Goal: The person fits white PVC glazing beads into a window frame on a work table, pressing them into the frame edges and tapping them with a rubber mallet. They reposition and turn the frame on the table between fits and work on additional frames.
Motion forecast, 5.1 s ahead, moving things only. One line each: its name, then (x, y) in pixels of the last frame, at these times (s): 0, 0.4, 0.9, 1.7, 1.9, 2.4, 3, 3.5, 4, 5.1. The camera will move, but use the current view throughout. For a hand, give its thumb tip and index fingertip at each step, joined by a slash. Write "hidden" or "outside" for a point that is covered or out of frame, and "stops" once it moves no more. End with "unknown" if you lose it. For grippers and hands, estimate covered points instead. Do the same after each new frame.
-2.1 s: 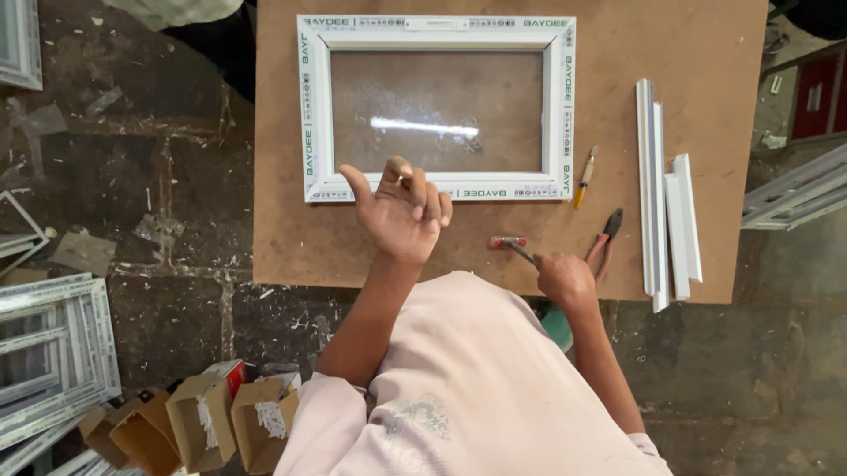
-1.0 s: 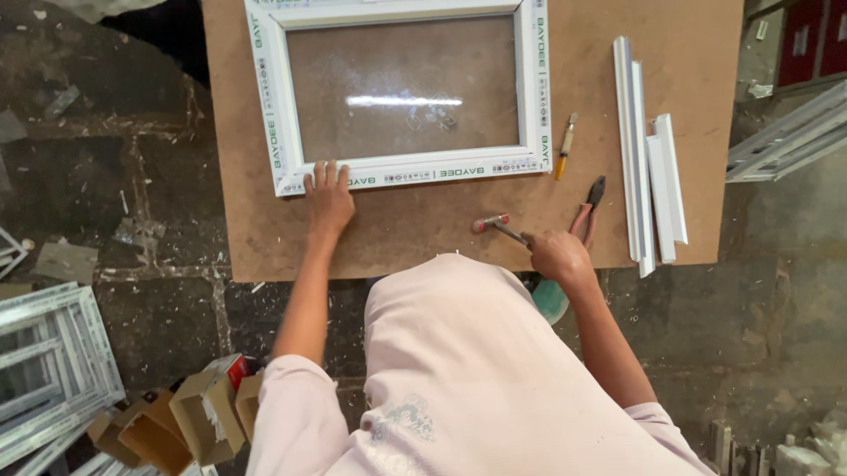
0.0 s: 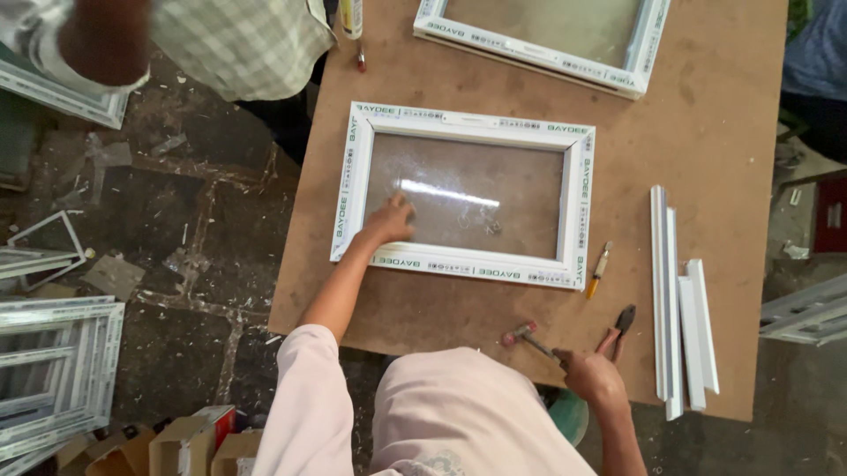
red-tipped mallet: (543, 348) (549, 361) (553, 361) (545, 355) (544, 359) (531, 372) (532, 374) (524, 361) (569, 365) (587, 336)
white PVC window frame with circle marks on glass: (464, 196) (464, 196) (464, 196) (464, 196) (464, 196) (464, 196) (464, 196) (459, 201) (470, 236) (488, 259)
left hand: (410, 228)/(414, 206) (392, 155)/(382, 134) (399, 163)/(390, 146) (402, 212)/(413, 201) (411, 251)/(424, 233) (418, 267)/(428, 237) (432, 264)/(434, 235) (452, 291)/(443, 244) (476, 332)/(463, 291) (392, 328)/(386, 336)
right hand: (572, 372)/(557, 352) (577, 378)/(563, 362) (579, 374)/(566, 365) (560, 363)/(557, 360) (558, 368)/(557, 372) (543, 391)/(538, 381) (540, 392)/(537, 380) (518, 366)/(518, 379) (561, 357)/(548, 371) (595, 337)/(571, 335)

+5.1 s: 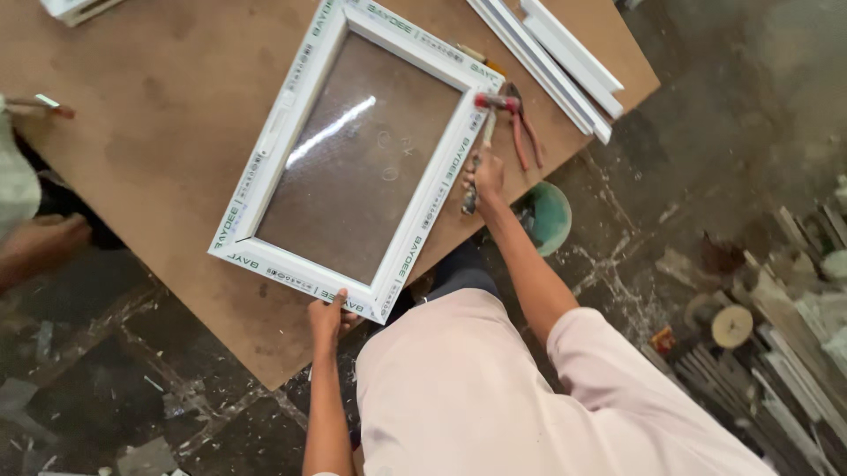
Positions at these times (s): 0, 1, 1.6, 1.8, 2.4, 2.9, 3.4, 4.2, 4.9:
red-tipped mallet: (487, 135) (491, 148) (464, 174) (463, 171) (454, 162) (449, 160) (445, 158) (428, 155) (467, 134)
white PVC window frame with circle marks on glass: (360, 153) (362, 157) (362, 155) (360, 156) (358, 155) (354, 156) (351, 156) (328, 134) (311, 106)
left hand: (347, 283)/(351, 293) (260, 243)/(211, 242) (262, 241)/(206, 234) (268, 246)/(211, 236) (268, 243)/(209, 232) (263, 240)/(206, 229) (258, 234)/(196, 229) (217, 182)/(146, 178) (398, 177)/(358, 148)
right hand: (493, 129)/(475, 146) (492, 150)/(476, 159) (471, 170)/(454, 188) (471, 167)/(454, 186) (462, 155)/(444, 176) (461, 153)/(441, 171) (459, 153)/(439, 172) (445, 140)/(419, 159) (467, 140)/(465, 155)

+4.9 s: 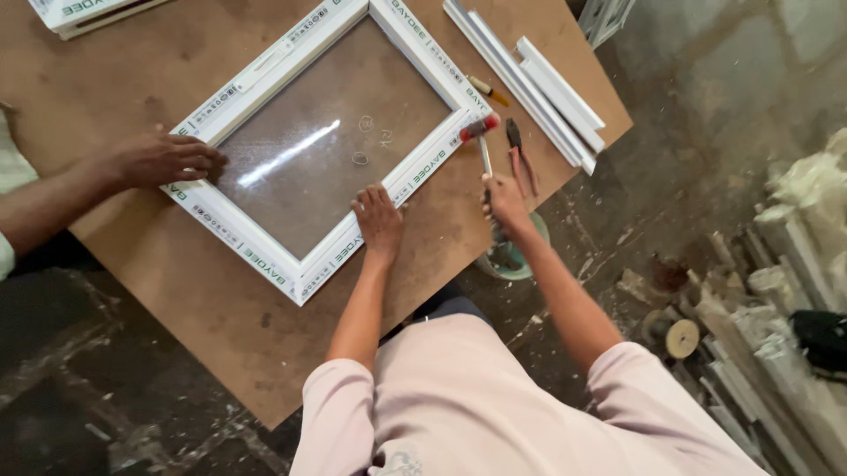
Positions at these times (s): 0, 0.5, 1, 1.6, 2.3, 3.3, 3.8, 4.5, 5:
red-tipped mallet: (487, 164) (456, 110) (462, 144) (464, 188) hidden hidden (433, 153) (448, 178) (525, 231)
white PVC window frame with circle marks on glass: (331, 132) (315, 148) (326, 139) (322, 135) (292, 79) outside outside stops
white PVC window frame with glass marked RK B-1: (86, 11) (86, 11) (86, 11) (86, 11) outside outside (255, 7) (307, 155) (341, 200)
left hand: (413, 202)/(376, 174) (402, 204)/(371, 186) (394, 204)/(359, 177) (393, 192)/(351, 171) outside outside (322, 116)/(295, 92) (365, 243)/(348, 223) (385, 283)/(369, 271)
right hand: (479, 169)/(476, 182) (449, 111)/(439, 102) (472, 157)/(472, 163) (468, 204)/(457, 189) (403, 159)/(401, 140) outside (365, 20)/(362, 40) (450, 198)/(455, 182) (517, 248)/(523, 247)

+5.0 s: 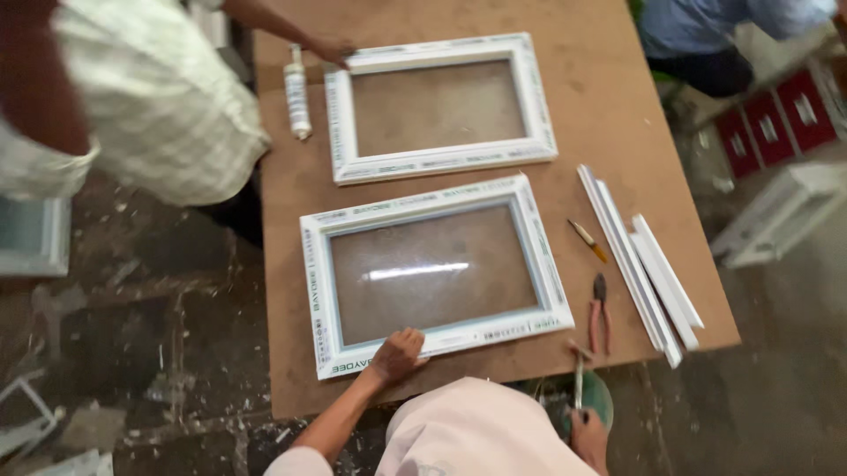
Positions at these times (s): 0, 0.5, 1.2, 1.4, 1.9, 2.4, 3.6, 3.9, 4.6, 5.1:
red-tipped mallet: (578, 387) (583, 355) (498, 320) (498, 324) (576, 298) (575, 298) (571, 283) (567, 286) (572, 230) (516, 204)
white PVC window frame with glass marked RK B-1: (431, 276) (425, 292) (418, 292) (414, 302) stops
short white PVC glazing bead: (663, 291) (663, 291) (663, 291) (663, 291) (663, 291) (653, 285) (514, 273) stops
left hand: (429, 361)/(422, 342) (425, 372)/(417, 348) (334, 335)/(321, 344) (427, 328)/(402, 326) (475, 336)/(453, 322) (510, 362)/(487, 342) (530, 295)/(511, 278) (536, 296)/(517, 274) (544, 296)/(510, 278) (530, 287)/(511, 278)
right hand: (564, 401)/(572, 405) (569, 371)/(583, 369) (509, 347)/(513, 338) (513, 352)/(517, 344) (581, 316)/(586, 314) (668, 320)/(689, 312) (560, 318)/(560, 305) (587, 333)/(592, 298) (603, 248)/(602, 233) (562, 218)/(541, 203)

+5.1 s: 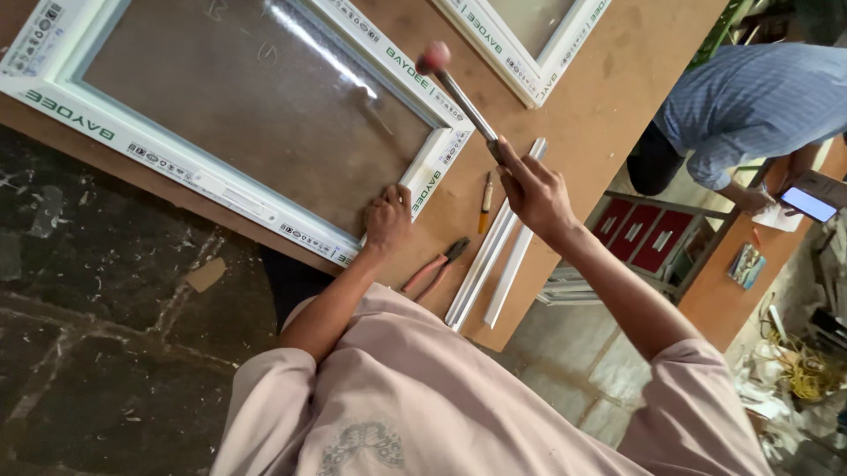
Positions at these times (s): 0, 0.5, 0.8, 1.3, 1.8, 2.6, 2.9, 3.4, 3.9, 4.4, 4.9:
red-tipped mallet: (474, 116) (486, 128) (499, 150) (473, 138) (492, 151) (440, 147) (475, 171) (455, 200) (427, 230) (410, 267) (443, 277)
left hand: (403, 204)/(394, 181) (403, 208)/(397, 184) (405, 202)/(396, 184) (430, 170)/(416, 153) (431, 171)/(420, 158) (352, 206)/(331, 178) (348, 203)/(329, 177) (345, 199)/(326, 173) (339, 202)/(325, 173) (325, 211)/(322, 183) (319, 261)/(325, 215)
right hand: (502, 173)/(501, 140) (519, 175)/(517, 147) (520, 172)/(508, 155) (501, 156)/(488, 137) (518, 175)/(507, 156) (492, 198)/(481, 171) (498, 196)/(489, 179) (487, 225)/(476, 209) (459, 258)/(448, 239) (443, 298)/(430, 279) (450, 320)/(447, 320)

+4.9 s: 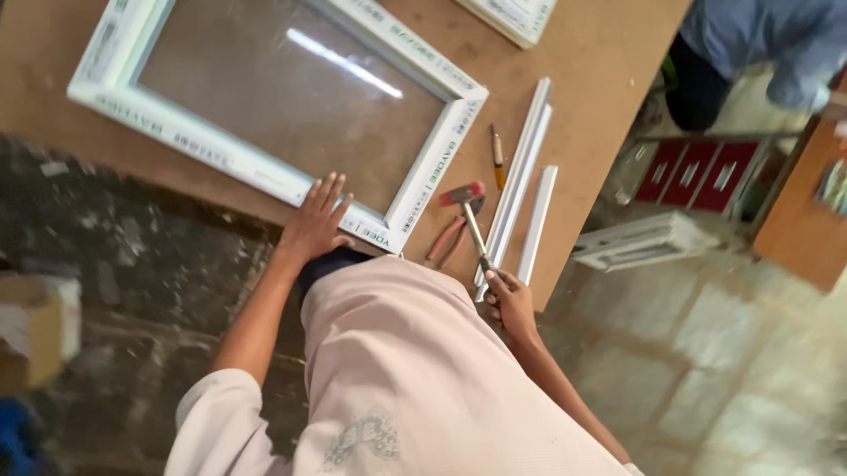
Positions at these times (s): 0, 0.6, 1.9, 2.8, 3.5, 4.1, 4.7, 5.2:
red-tipped mallet: (476, 235) (557, 231) (426, 250) (418, 194) (324, 233) (221, 219) (133, 232) (149, 165)
white PVC window frame with glass marked RK B-1: (285, 95) (285, 95) (285, 95) (285, 95) (320, 88) (326, 94) (308, 115) (306, 122)
short white PVC glazing bead: (537, 225) (535, 213) (385, 240) (381, 184) (284, 215) (166, 192) (68, 197) (190, 131)
left hand: (352, 236)/(350, 190) (366, 227)/(376, 185) (130, 46)/(245, 67) outside (131, 94)/(127, 95) (157, 101)/(164, 97) (141, 144)/(146, 144) (169, 143)/(182, 131)
right hand: (488, 276)/(486, 277) (519, 242)/(531, 250) (365, 249)/(370, 256) (350, 199)/(360, 207) (261, 221)/(268, 229) (151, 199)/(156, 208) (66, 195)/(63, 202) (65, 136)/(106, 144)

